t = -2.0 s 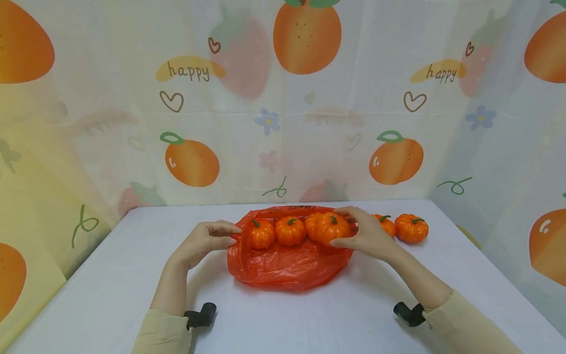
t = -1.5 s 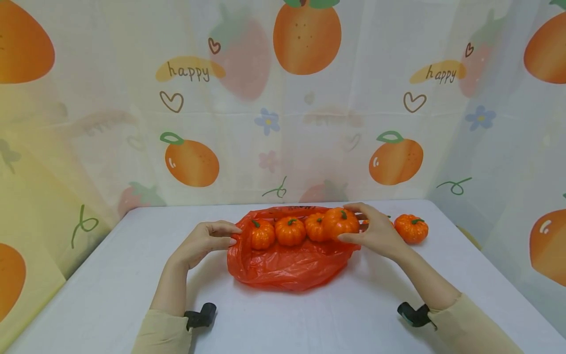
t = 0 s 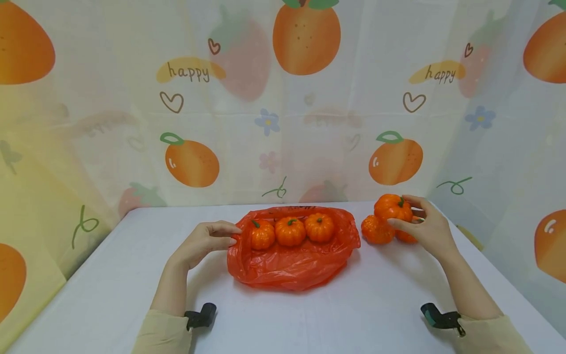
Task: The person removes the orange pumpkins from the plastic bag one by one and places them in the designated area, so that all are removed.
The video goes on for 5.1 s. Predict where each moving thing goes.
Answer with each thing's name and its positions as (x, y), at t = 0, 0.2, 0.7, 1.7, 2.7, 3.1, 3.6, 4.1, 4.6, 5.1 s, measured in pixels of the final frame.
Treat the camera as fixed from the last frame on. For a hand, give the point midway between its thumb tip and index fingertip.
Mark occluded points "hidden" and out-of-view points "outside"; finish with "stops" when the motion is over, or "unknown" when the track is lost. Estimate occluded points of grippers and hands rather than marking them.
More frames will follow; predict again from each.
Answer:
small orange pumpkin: (393, 210) (408, 207) (427, 205) (448, 215) (442, 226) stops
right hand: (388, 207) (403, 203) (423, 201) (444, 209) (439, 219) (438, 221) (437, 222) (439, 219) (443, 201) (419, 180)

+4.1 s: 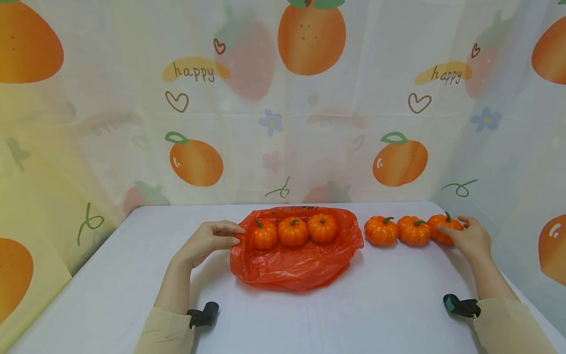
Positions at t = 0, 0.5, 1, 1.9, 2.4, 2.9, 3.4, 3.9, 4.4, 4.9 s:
right hand: (443, 221) (448, 203) (423, 182) (353, 156) (310, 157) (279, 170) (255, 195) (251, 217) (250, 222) (250, 226)

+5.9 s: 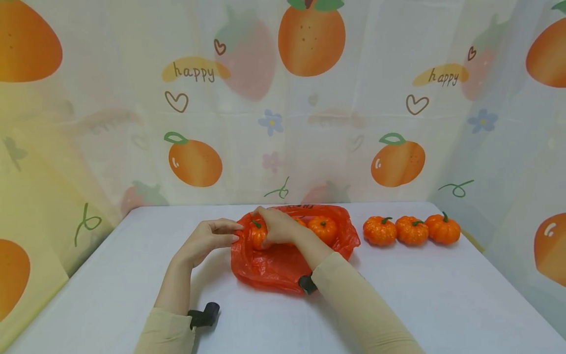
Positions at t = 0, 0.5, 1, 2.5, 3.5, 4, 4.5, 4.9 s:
small orange pumpkin: (260, 234) (260, 231) (263, 226) (291, 209) (319, 216) (337, 218) (356, 223) (374, 223)
right hand: (248, 230) (251, 228) (255, 224) (282, 208) (307, 214) (328, 216) (348, 221) (367, 220)

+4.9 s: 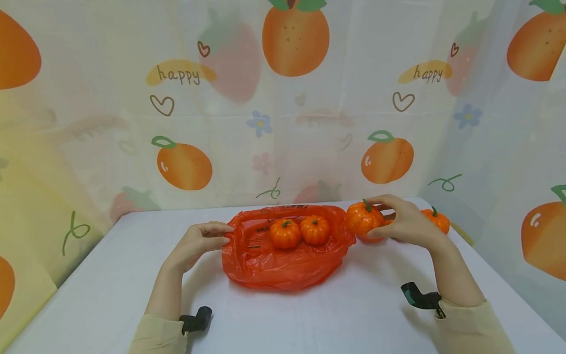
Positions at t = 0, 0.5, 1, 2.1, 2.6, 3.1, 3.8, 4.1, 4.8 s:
small orange pumpkin: (363, 220) (372, 231) (381, 241) (383, 255) stops
right hand: (356, 218) (368, 230) (375, 240) (382, 249) (383, 250) (379, 240) (355, 213) (338, 202) (299, 196)

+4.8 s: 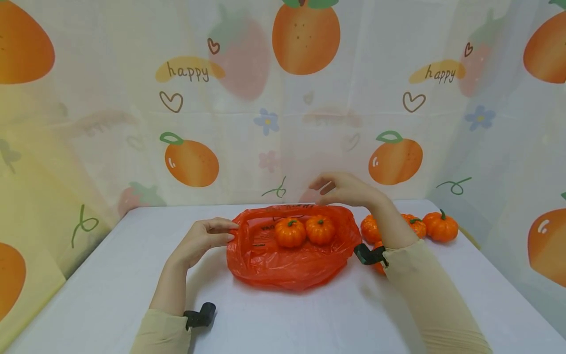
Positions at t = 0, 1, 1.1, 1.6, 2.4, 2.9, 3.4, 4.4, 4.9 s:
small orange pumpkin: (290, 233) (290, 233) (290, 233) (290, 233) (289, 234) (288, 234) (287, 233) (291, 218) (304, 211)
right hand: (306, 196) (275, 216) (275, 217) (274, 221) (278, 228) (278, 229) (275, 229) (282, 216) (293, 210)

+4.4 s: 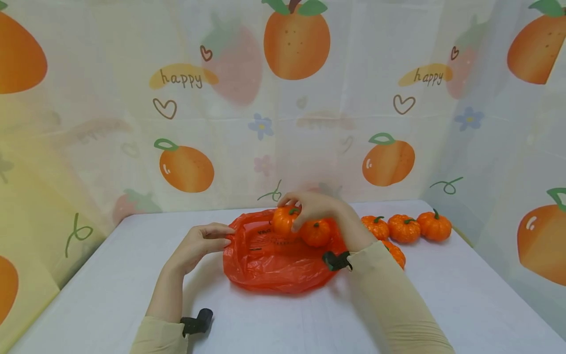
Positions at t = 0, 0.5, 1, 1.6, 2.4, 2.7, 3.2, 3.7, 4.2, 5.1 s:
small orange pumpkin: (287, 220) (299, 213) (313, 213) (338, 210) (369, 215) (381, 217) (399, 223) (408, 230) (420, 237) (423, 252)
right hand: (278, 219) (288, 212) (301, 212) (326, 208) (357, 212) (369, 214) (386, 218) (396, 225) (404, 231) (409, 246)

